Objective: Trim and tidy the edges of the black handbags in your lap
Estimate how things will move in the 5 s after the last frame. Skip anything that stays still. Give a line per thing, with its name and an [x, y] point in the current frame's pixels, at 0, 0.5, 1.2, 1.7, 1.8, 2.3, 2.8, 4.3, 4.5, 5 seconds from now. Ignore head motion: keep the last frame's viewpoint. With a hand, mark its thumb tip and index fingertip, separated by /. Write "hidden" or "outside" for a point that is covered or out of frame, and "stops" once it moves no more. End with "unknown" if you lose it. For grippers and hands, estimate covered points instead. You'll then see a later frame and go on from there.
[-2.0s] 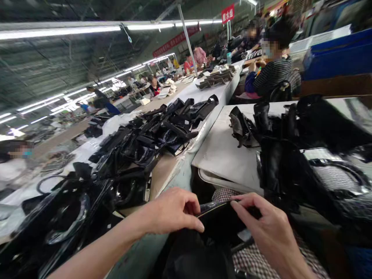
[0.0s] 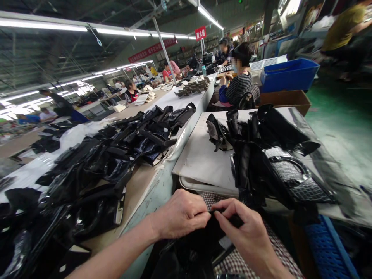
black glossy handbag: [195, 250] [188, 255] [215, 268] outside outside outside outside [238, 266] stops
left hand: [207, 215]/[202, 226] [209, 210]/[206, 216] [198, 230]/[183, 256] [194, 255]/[185, 216] [193, 242]/[185, 192] [177, 230]/[184, 192] [214, 211]/[219, 191] [218, 211]/[218, 212] [224, 214]/[221, 217] [225, 210]/[225, 219]
right hand: [219, 213]/[224, 224] [215, 205]/[229, 207] [204, 202]/[215, 195] [179, 237]/[196, 205] [177, 241]/[191, 210] [199, 256]/[202, 186] [228, 250]/[210, 202] [242, 232]/[230, 232] [246, 234]/[229, 224] [242, 229]/[231, 216]

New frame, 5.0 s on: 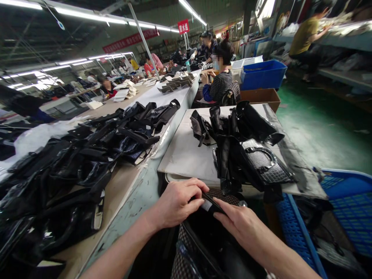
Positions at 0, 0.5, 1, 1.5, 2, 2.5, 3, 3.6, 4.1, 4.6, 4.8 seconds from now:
black glossy handbag: [212, 246] [213, 248] [206, 251] [197, 240] [197, 238] [195, 247] [191, 251] [197, 247] stops
left hand: [201, 199]/[201, 207] [203, 199]/[202, 206] [199, 202]/[195, 209] [187, 200]/[188, 206] [189, 197]/[190, 203] [187, 207]/[173, 207] [176, 225]/[175, 217] [180, 211]/[182, 214] [181, 212]/[188, 213] [180, 231]/[172, 226] [174, 227]/[175, 231]
right hand: [217, 214]/[208, 204] [217, 214]/[212, 221] [202, 203]/[207, 217] [202, 204]/[205, 219] [203, 205]/[195, 207] [195, 218]/[190, 213] [186, 209]/[177, 197] [190, 206]/[182, 208] [191, 209]/[183, 212] [181, 204]/[173, 204] [183, 204]/[174, 203]

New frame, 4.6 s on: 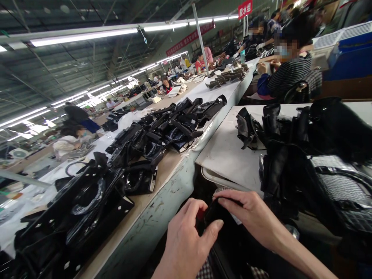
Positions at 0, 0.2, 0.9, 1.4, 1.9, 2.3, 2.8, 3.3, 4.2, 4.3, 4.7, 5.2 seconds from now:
black glossy handbag: [232, 248] [233, 247] [231, 246] [232, 256] [232, 259] [230, 260] [234, 278] [241, 278] outside outside outside [237, 273]
left hand: [217, 222]/[210, 214] [211, 216]/[212, 220] [214, 216]/[210, 219] [211, 216]/[214, 225] [207, 224]/[210, 230] [204, 221]/[204, 236] [202, 217]/[197, 241] [202, 233]/[201, 203] [227, 267]/[204, 225] [229, 268]/[206, 225] [223, 266]/[214, 277] [215, 246]/[208, 235]
right hand: [220, 199]/[212, 196] [222, 200]/[213, 195] [221, 199]/[220, 205] [216, 205]/[214, 210] [217, 205]/[216, 211] [217, 207]/[216, 214] [212, 208]/[212, 214] [212, 203]/[210, 205] [218, 199]/[216, 200] [220, 197]/[218, 198] [223, 194]/[220, 196] [234, 187]/[235, 189]

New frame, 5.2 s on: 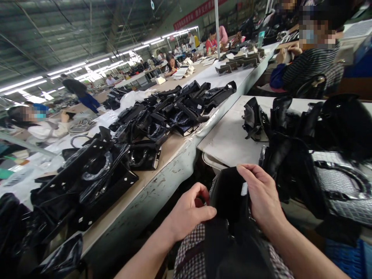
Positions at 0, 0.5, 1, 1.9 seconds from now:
black glossy handbag: [234, 232] [241, 237] [243, 234] [280, 230]
left hand: [216, 212]/[210, 204] [219, 223]/[219, 220] [224, 207]/[226, 209] [203, 167]/[204, 166]
right hand: [239, 167]/[238, 169] [255, 199]/[247, 182] [235, 190]/[230, 193] [310, 194]/[293, 193]

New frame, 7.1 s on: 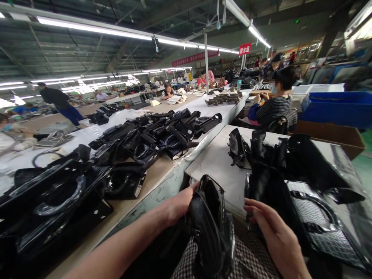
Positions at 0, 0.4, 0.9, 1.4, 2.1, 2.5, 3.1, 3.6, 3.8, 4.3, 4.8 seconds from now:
black glossy handbag: [212, 229] [229, 251] [221, 241] [236, 253] [247, 268] outside outside [247, 269] [244, 257] [239, 250] [236, 254]
left hand: [209, 215]/[215, 190] [232, 260]/[228, 207] [228, 217]/[228, 201] [244, 230]/[247, 229] [241, 255]/[247, 227] [260, 265]/[258, 232] [252, 263]/[254, 237] [241, 241]/[252, 231] [239, 238]/[250, 235] [237, 239]/[228, 226] [237, 237]/[219, 234]
right hand: [254, 217]/[247, 206] [245, 253]/[240, 271] outside/[205, 261] outside/[205, 262] [265, 255]/[258, 240] [281, 258]/[275, 232] [273, 242]/[268, 231] [262, 219]/[258, 226] [259, 220]/[258, 226] [249, 211]/[253, 220] [249, 210]/[251, 216]

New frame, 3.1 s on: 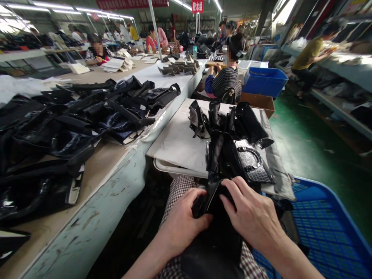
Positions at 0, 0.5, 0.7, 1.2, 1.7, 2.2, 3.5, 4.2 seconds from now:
black glossy handbag: [215, 234] [207, 229] [204, 219] [200, 214] [198, 217] [201, 221] [209, 220] [210, 217]
left hand: [211, 219]/[212, 197] [201, 207]/[210, 193] [199, 205]/[208, 197] [197, 206]/[189, 197] [199, 202]/[182, 206] [197, 195]/[183, 205] [209, 186]/[205, 193] [209, 185]/[207, 190]
right hand: [226, 194]/[222, 187] [217, 180]/[215, 187] [215, 181]/[215, 186] [207, 176]/[211, 182] [207, 175]/[209, 180] [209, 179]/[212, 183] [223, 181]/[217, 185] [224, 179]/[220, 182]

